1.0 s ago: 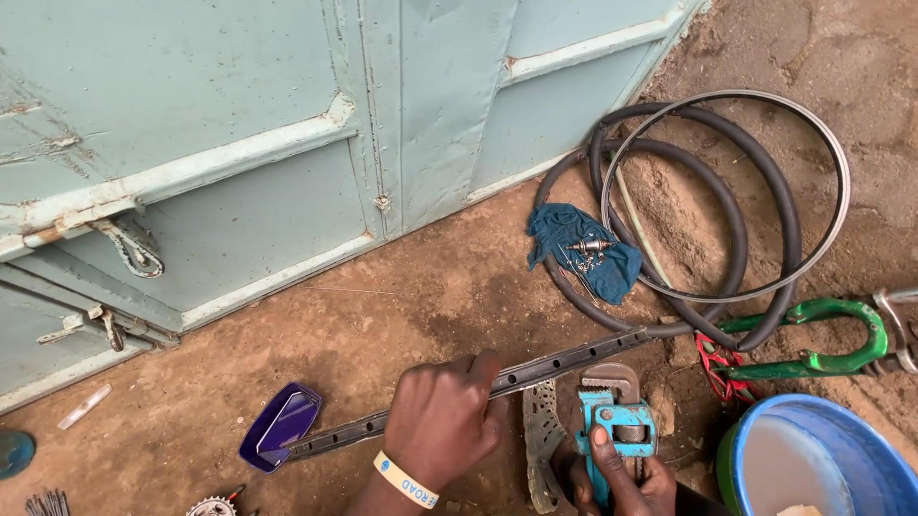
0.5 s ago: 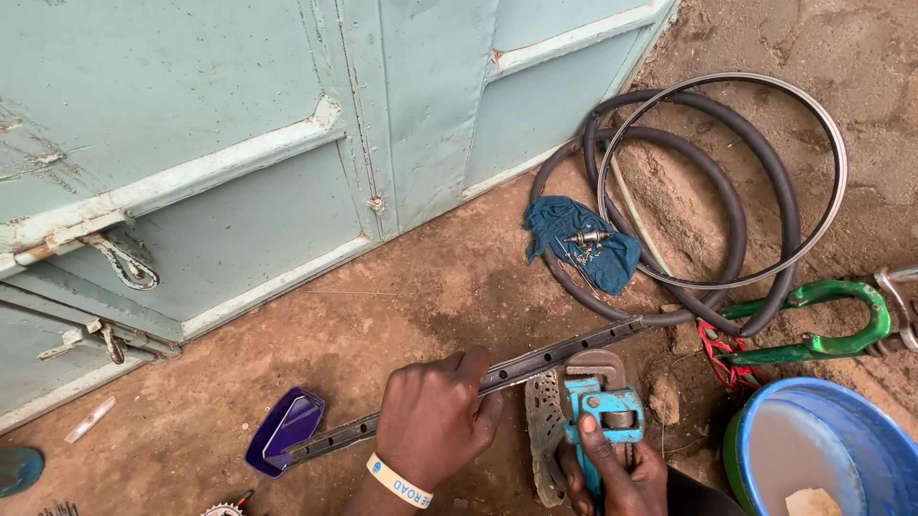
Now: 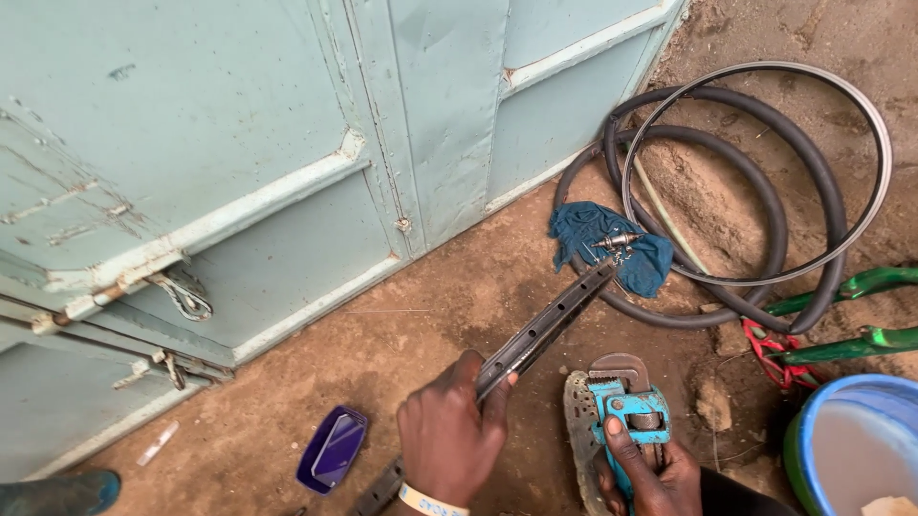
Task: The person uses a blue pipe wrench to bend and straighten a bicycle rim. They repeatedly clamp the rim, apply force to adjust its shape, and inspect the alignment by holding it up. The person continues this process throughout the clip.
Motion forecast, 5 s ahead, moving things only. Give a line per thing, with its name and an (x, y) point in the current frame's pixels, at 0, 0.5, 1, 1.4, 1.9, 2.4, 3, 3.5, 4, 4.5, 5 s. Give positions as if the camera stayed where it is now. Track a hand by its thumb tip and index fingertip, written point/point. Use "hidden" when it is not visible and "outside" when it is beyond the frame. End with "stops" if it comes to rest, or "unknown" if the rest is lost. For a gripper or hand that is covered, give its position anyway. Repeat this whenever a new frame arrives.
black bicycle rim: (495, 373) (517, 372) (505, 383) (509, 380) (505, 380) (512, 377) (518, 375) (530, 375) (510, 368) (498, 362) (495, 375)
blue pipe wrench: (627, 427) (614, 424) (620, 420) (618, 416) (613, 417) (613, 418) (601, 421) (599, 422) (606, 425) (601, 415) (595, 415)
left hand: (506, 376)/(485, 389) (556, 420)/(538, 411) (548, 432)/(541, 420) (550, 449)/(542, 434) (542, 446)/(536, 438) (540, 439)/(535, 431) (550, 435)/(537, 433) (558, 436)/(540, 435) (537, 425)/(526, 425) (526, 414)/(510, 404) (495, 380)/(489, 385)
right hand: (611, 418)/(614, 438) (594, 412)/(593, 427) (599, 402)/(600, 420) (596, 398)/(599, 426) (595, 398)/(587, 415) (597, 401)/(588, 415) (587, 420)/(586, 433) (586, 423)/(583, 437) (601, 408)/(586, 430) (598, 405)/(587, 427) (595, 392)/(584, 418)

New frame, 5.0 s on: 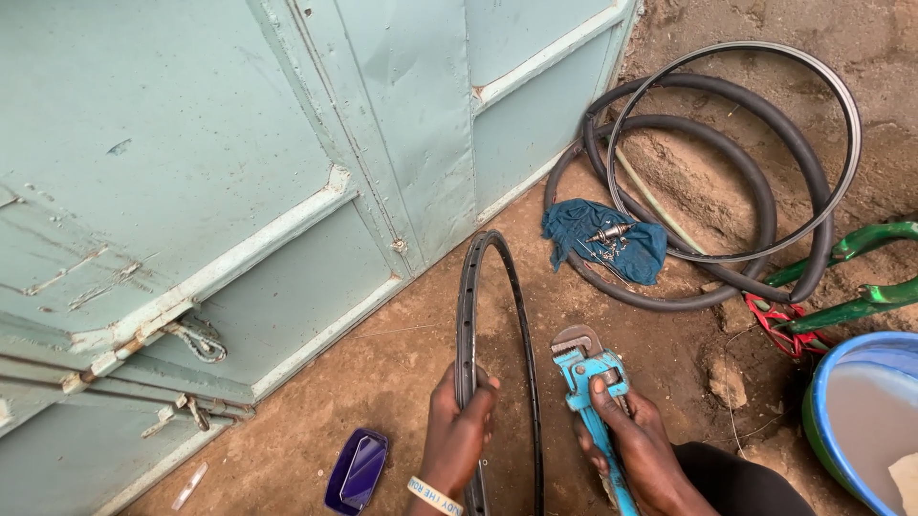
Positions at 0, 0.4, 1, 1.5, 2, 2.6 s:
black bicycle rim: (496, 376) (494, 408) (473, 373) (437, 286) (426, 256) (415, 247)
blue pipe wrench: (594, 401) (582, 406) (613, 407) (592, 346) (605, 329) (514, 290)
left hand: (496, 380)/(492, 385) (481, 390)/(467, 369) (450, 311)/(441, 295) (418, 220)/(410, 210) (403, 178)/(396, 168) (377, 195)/(367, 156)
right hand: (591, 379)/(584, 406) (581, 399)/(568, 387) (614, 377)/(599, 388) (585, 324)/(574, 324) (602, 306)/(590, 309) (506, 272)/(501, 273)

